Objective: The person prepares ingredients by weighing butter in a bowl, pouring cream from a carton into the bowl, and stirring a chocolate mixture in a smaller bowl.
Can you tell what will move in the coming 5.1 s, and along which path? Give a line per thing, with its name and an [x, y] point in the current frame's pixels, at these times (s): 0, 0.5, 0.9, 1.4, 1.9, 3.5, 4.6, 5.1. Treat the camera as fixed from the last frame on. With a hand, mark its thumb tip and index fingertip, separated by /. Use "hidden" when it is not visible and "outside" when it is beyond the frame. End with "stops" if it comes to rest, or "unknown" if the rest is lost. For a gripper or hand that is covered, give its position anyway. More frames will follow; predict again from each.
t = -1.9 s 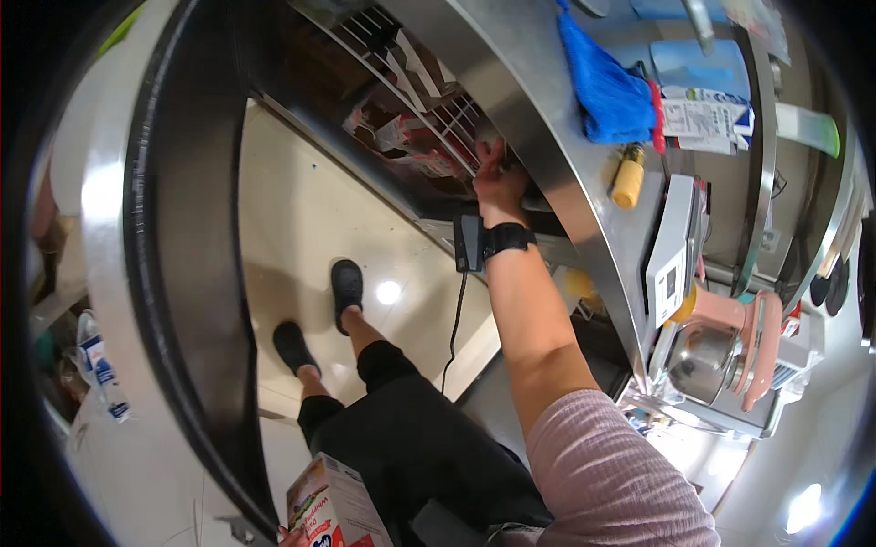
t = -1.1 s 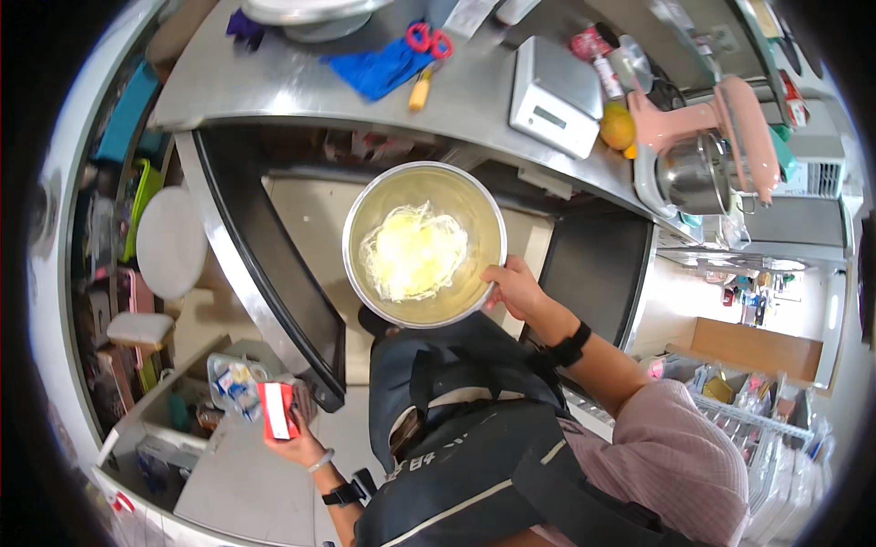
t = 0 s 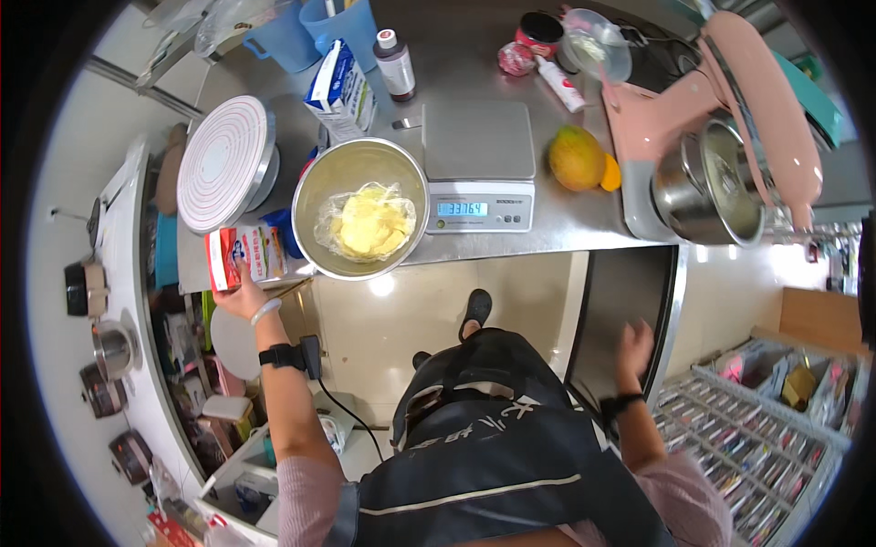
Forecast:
large steel mixer bowl with handle: [114, 349] [114, 349] [114, 349] [115, 352] [119, 353] [480, 81] stops
orange spatula: hidden hidden [86, 338] [103, 352] [110, 354] [587, 229] [546, 221] [514, 181]
steel fridge door: [623, 321] [617, 328] [589, 312] [440, 287] hidden hidden hidden hidden
left hand: [237, 257]/[221, 271] [247, 264]/[219, 263] [187, 322]/[178, 321] [136, 340]/[145, 338] [133, 374]/[136, 368] [402, 112]/[408, 102] [304, 211]/[296, 177] [315, 248]/[306, 225]
right hand: [629, 326]/[641, 321] [625, 394]/[636, 397] [571, 364]/[593, 364] [423, 374]/[441, 360] [207, 353]/[206, 337] [541, 264]/[553, 267] [566, 270]/[572, 270] [550, 205]/[559, 191]

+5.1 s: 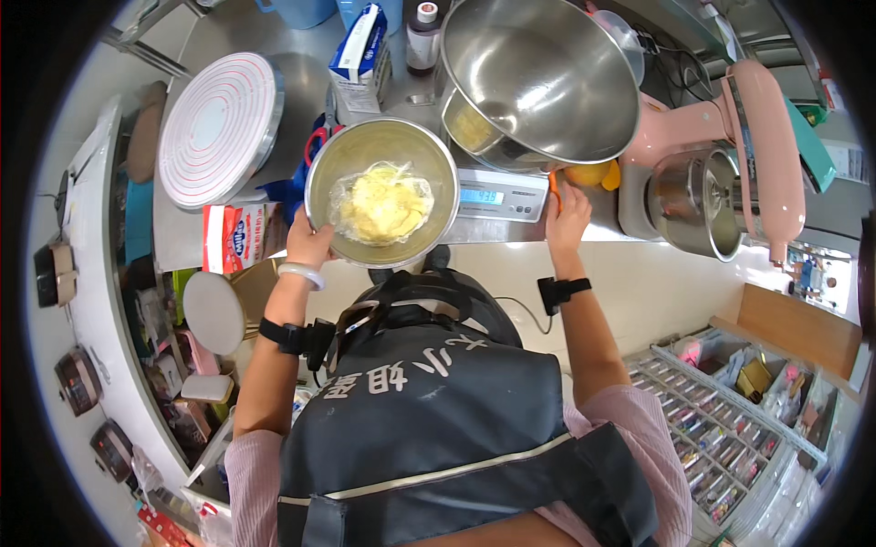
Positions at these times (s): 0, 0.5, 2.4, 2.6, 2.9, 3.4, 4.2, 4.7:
round steel bowl: [382, 191] [386, 221] [390, 235] [388, 234] [387, 239] [384, 238] [343, 274] [359, 302]
orange spatula: [554, 189] [559, 207] stops
blue cloth: [290, 189] [290, 189] [542, 79] [516, 108] [511, 129] [493, 109] [487, 258] [374, 167]
clear plastic wrap: [382, 202] [386, 226] [386, 236] [383, 236] [384, 240] [381, 238] [349, 273] [359, 297]
lump of yellow butter: [385, 204] [387, 226] [388, 238] [385, 239] [386, 243] [383, 241] [354, 273] [363, 296]
left hand: [319, 226]/[308, 200] [329, 262]/[333, 247] [334, 262]/[339, 249] [331, 269]/[333, 257] [319, 274]/[333, 268] [309, 274]/[326, 264] [293, 327]/[293, 299] [323, 368]/[310, 345]
right hand: [555, 196]/[565, 184] [531, 211]/[549, 191] [552, 54]/[562, 19] [501, 99]/[524, 76] [509, 109]/[519, 80] [502, 98]/[499, 68] [502, 232]/[490, 202] [407, 272]/[391, 229]

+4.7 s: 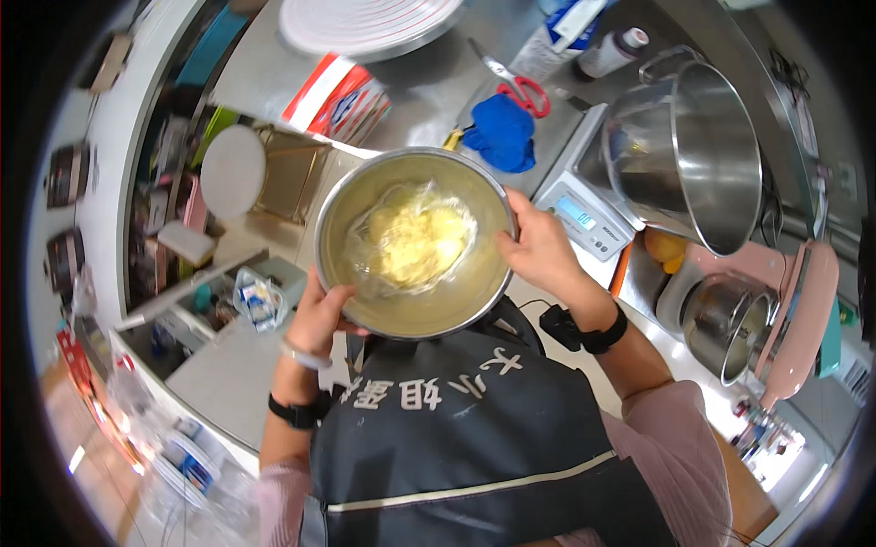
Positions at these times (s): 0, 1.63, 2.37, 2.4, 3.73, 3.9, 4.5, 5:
round steel bowl: [416, 243] [309, 337] [273, 329] [270, 325] [799, 118] [807, 150] [793, 167] [796, 179]
orange spatula: [621, 269] hidden hidden hidden [771, 188] [779, 126] [744, 126] [735, 145]
clear plastic wrap: [413, 238] [253, 307] hidden hidden hidden hidden hidden hidden
lump of yellow butter: [418, 239] [339, 326] [303, 320] [297, 316] [715, 43] [733, 65] [708, 85] [694, 115]
left hand: [348, 290]/[341, 259] [319, 363]/[323, 358] [279, 355]/[285, 350] [275, 353]/[281, 348] unknown
right hand: [493, 243]/[497, 194] [247, 299]/[248, 301] [283, 286]/[292, 282] [295, 281]/[304, 276] [774, 332]/[796, 317] [810, 256]/[824, 241] [792, 262]/[806, 234] [773, 254]/[785, 236]

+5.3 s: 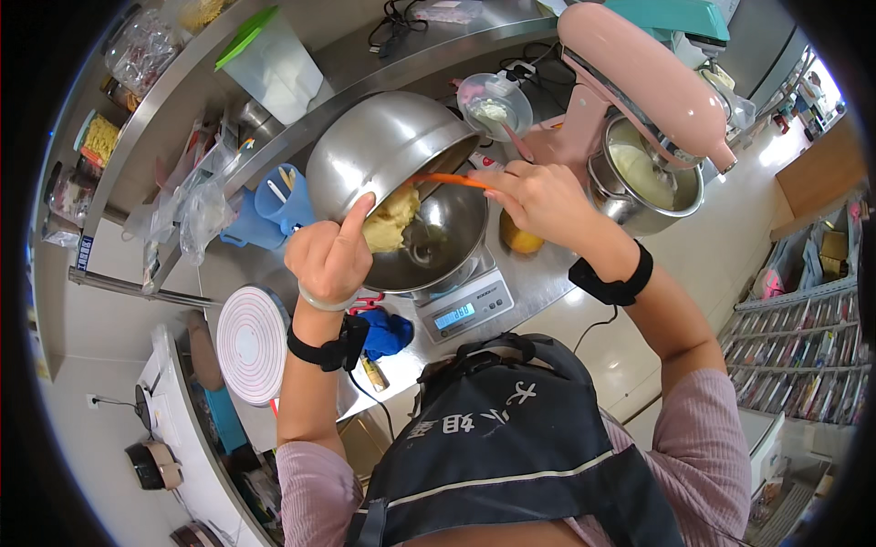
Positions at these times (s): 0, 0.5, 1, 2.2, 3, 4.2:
round steel bowl: [389, 164] [381, 169] [367, 143] [366, 159] [334, 136] [300, 152]
orange spatula: [449, 179] [453, 208] [365, 106] [389, 156] [420, 160] [425, 195]
lump of yellow butter: [390, 219] [424, 255] stops
left hand: [342, 224]/[367, 196] [326, 222]/[347, 196] [280, 173]/[266, 140] [293, 204]/[310, 166] [284, 205]/[291, 172] [249, 215]/[238, 186]
right hand: [498, 193]/[482, 173] [544, 219]/[524, 199] [454, 111]/[424, 98] [486, 150]/[459, 134] [514, 181]/[496, 158] [514, 218]/[498, 195]

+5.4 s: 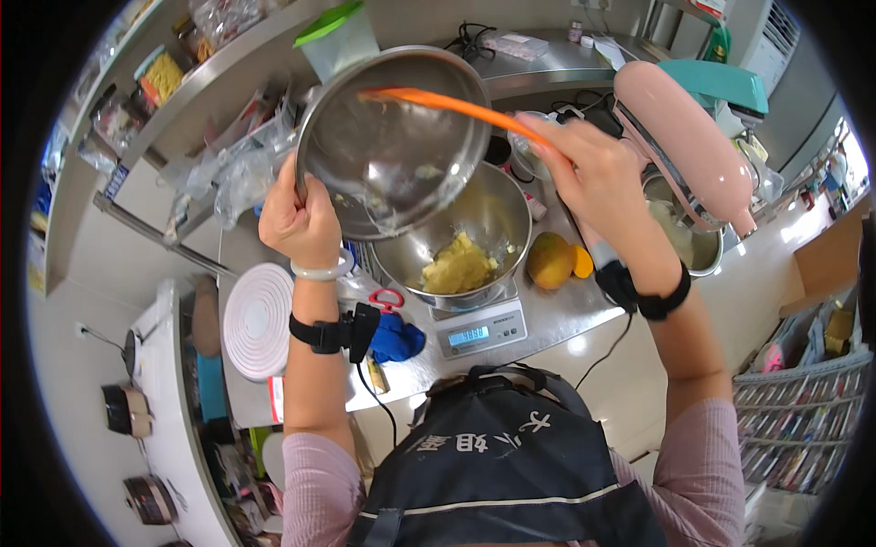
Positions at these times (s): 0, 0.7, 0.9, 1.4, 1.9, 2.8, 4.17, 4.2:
round steel bowl: [393, 142] [436, 150] [444, 169] [374, 137] [364, 133] [297, 418] [223, 388] [223, 389]
red and white cream carton: [276, 398] [276, 398] [276, 398] [276, 398] [276, 398] hidden [338, 385] [338, 385]
orange spatula: [445, 104] [490, 120] [465, 189] [494, 211] [478, 208] [321, 346] [213, 376] [213, 376]
left hand: [310, 178]/[302, 147] [348, 179]/[360, 142] [367, 164]/[373, 139] [299, 168]/[301, 136] [299, 175]/[281, 145] [229, 437]/[221, 401] [232, 414]/[226, 418] [245, 411]/[231, 410]
right hand: [542, 152]/[527, 125] [555, 179]/[545, 161] [528, 226]/[519, 210] [562, 248]/[552, 224] [559, 248]/[545, 230] [236, 341]/[235, 311] [326, 378]/[335, 361] [327, 379]/[336, 363]

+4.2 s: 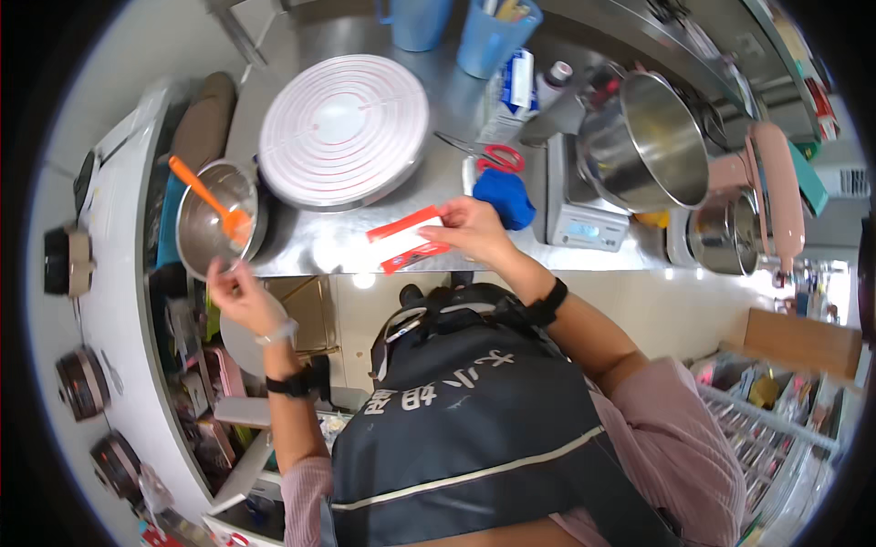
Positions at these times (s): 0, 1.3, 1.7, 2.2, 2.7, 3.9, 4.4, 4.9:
red and white cream carton: [409, 239] [413, 224] [439, 217] [440, 217] [435, 229] [388, 225] [414, 228] [415, 232]
blue cloth: [505, 197] [505, 197] [487, 196] [502, 207] stops
red-handled scissors: [487, 153] [487, 153] [487, 153] [469, 155] [511, 238] [482, 245] [512, 179] hidden
left hand: [259, 258]/[230, 255] [432, 228]/[422, 192] [455, 221]/[443, 189] [455, 216]/[450, 199] [451, 232]/[453, 219] [460, 251]/[462, 247] [355, 291]/[353, 284] [346, 448]/[349, 444]
right hand: [430, 228]/[440, 210] [448, 175]/[441, 189] [489, 190]/[486, 187] [483, 172]/[487, 155] [507, 263]/[516, 215] [487, 247]/[485, 222] [508, 179]/[513, 158] [427, 219]/[423, 178]

